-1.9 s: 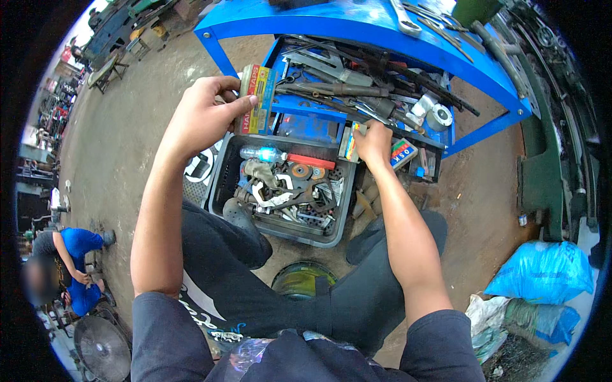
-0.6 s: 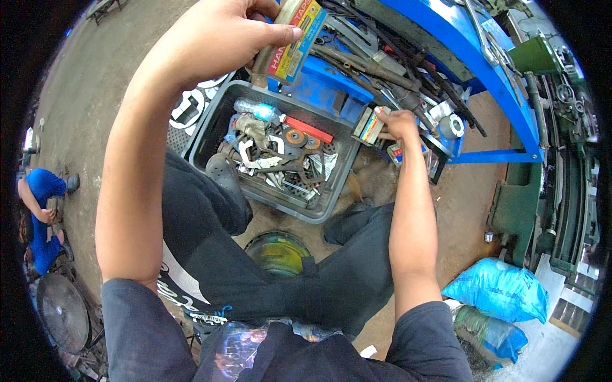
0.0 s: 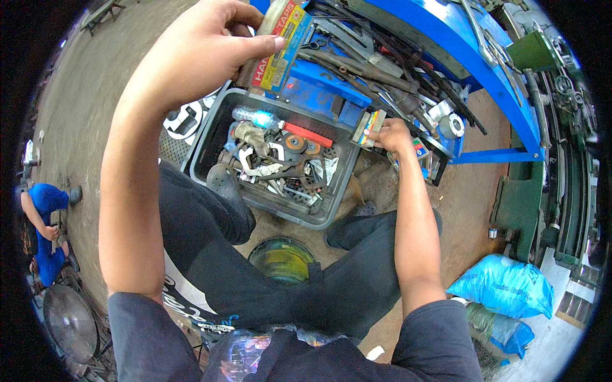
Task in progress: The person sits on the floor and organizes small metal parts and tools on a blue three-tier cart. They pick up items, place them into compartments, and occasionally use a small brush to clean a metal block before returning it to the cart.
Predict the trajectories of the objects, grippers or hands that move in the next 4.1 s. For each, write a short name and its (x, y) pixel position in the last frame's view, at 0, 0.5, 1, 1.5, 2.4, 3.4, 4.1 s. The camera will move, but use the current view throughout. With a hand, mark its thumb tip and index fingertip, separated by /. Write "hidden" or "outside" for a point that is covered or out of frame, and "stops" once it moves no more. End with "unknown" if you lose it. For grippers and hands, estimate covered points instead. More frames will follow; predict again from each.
yellow, red and blue hand taps case: (275, 48) (289, 49) (313, 50) (296, 67) (314, 93) (309, 104) (358, 116)
red, green and blue OSK case: (419, 148) (419, 148) (419, 148) (401, 155) (411, 150) (395, 155) (398, 137)
left hand: (287, 43)/(269, 32) (297, 47)/(280, 37) (320, 48)/(304, 48) (303, 67)/(285, 58) (322, 93)/(304, 85) (313, 107)/(298, 94) (361, 116)/(357, 111)
right hand: (361, 130)/(369, 131) (354, 131)/(365, 126) (348, 130)/(365, 125) (394, 124)/(403, 126) (376, 139)/(366, 132) (398, 127)/(410, 120) (405, 131)/(419, 127)

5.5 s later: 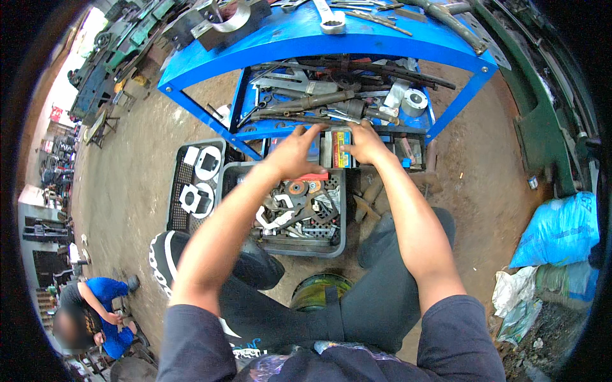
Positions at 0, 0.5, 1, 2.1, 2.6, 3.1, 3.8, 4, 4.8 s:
yellow, red and blue hand taps case: (341, 149) (350, 145) (367, 136) (347, 150) (346, 147) (331, 144) (351, 144) (348, 146) (352, 140)
red, green and blue OSK case: hidden hidden hidden (377, 140) (379, 134) (365, 127) (337, 145) stops
left hand: (318, 173)/(323, 127) (217, 191)/(214, 165) (236, 206)/(234, 179) (260, 208)/(261, 184) (342, 162)/(332, 153) (341, 166)/(330, 155) (348, 166)/(344, 158) (350, 166)/(340, 154) (217, 184)/(216, 161)
right hand: (344, 148)/(349, 125) (348, 143)/(359, 125) (361, 125)/(373, 120) (370, 121)/(383, 124) (374, 117)/(385, 118) (362, 114)/(374, 112) (358, 131)/(352, 124) (352, 130)/(354, 120) (346, 142)/(350, 118)

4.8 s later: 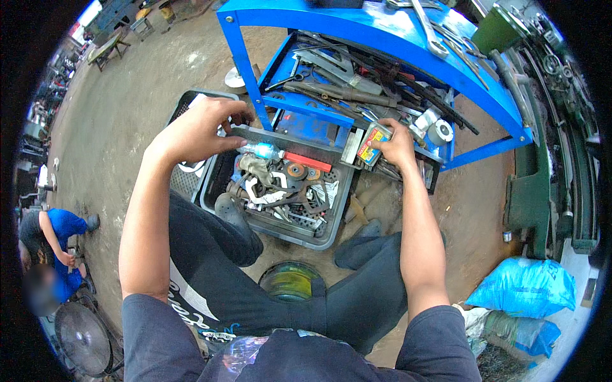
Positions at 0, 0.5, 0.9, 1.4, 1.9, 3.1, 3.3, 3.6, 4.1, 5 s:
yellow, red and blue hand taps case: (372, 144) (373, 153) (370, 149) (374, 145) (370, 149) (365, 148) (365, 148) (365, 148) (365, 148) (243, 125)
left hand: (243, 143)/(250, 118) (242, 162)/(248, 133) (237, 173)/(246, 141) (242, 179)/(251, 147) (241, 184)/(252, 151) (245, 183)/(260, 152) (250, 184)/(264, 154) (249, 185)/(263, 155) (324, 158)/(318, 138) (240, 106)/(235, 107)
right hand: (370, 145)/(381, 123) (368, 137)/(386, 133) (356, 142)/(383, 124) (360, 153)/(376, 125) (357, 149)/(368, 124) (392, 175)/(396, 165) (391, 173)/(391, 166) (397, 168)/(397, 163) (403, 169)/(402, 166) (391, 163)/(395, 161)

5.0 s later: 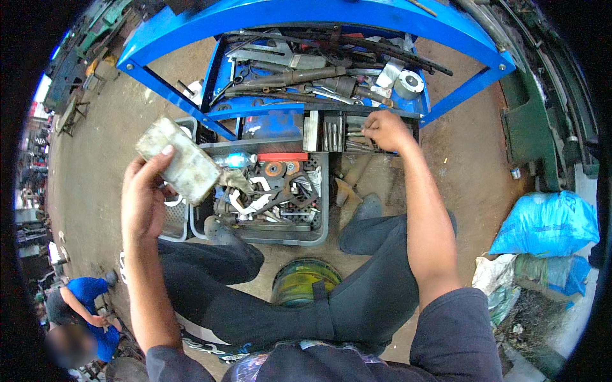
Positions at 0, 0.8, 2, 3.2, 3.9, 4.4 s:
yellow, red and blue hand taps case: (179, 160) (176, 148) (178, 144) (178, 138) (181, 145) (179, 144)
brownish steel threading tap: (365, 130) (375, 127) (442, 9) stops
left hand: (166, 146)/(170, 144) (157, 136)/(171, 136) (169, 137)/(176, 124) (168, 131)/(172, 126) (169, 136)/(172, 133) (167, 136)/(170, 133)
right hand: (363, 134)/(367, 131) (376, 111)/(372, 106) (451, 19)/outside (371, 135)/(367, 130) (359, 122)/(363, 116) (336, 119)/(346, 115)

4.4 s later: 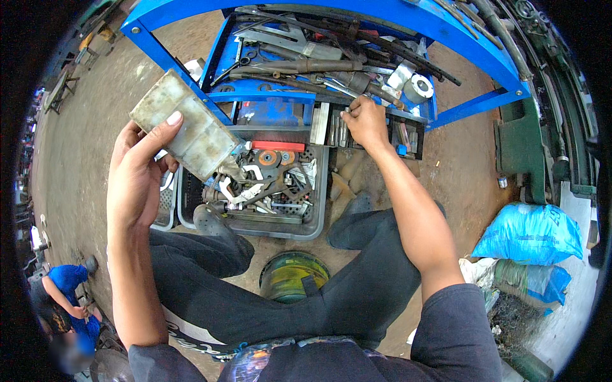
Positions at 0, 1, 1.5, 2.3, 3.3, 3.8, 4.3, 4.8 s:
yellow, red and blue hand taps case: (185, 125) (174, 134) (173, 133) (177, 127) (165, 130) (176, 128) (177, 127) (168, 133)
left hand: (173, 114)/(173, 111) (162, 121)/(163, 114) (157, 123)/(158, 115) (165, 115)/(164, 112) (148, 119)/(149, 113) (158, 118)/(159, 110) (162, 115)/(158, 111) (150, 121)/(151, 115)
right hand: (344, 114)/(353, 110) (373, 133)/(371, 130) (368, 135)/(369, 127) (376, 125)/(376, 123) (369, 128)/(373, 120) (363, 145)/(366, 139) (331, 123)/(340, 126) (383, 136)/(391, 136)

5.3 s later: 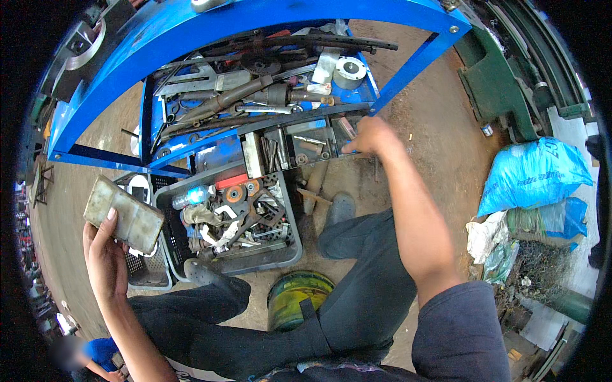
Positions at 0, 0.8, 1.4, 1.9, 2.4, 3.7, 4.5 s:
right hand: (349, 152)/(364, 134) (313, 156)/(307, 150) (308, 153)/(305, 143) (302, 162)/(300, 153) (309, 145)/(309, 138) (308, 152)/(312, 139) (303, 161)/(299, 152)

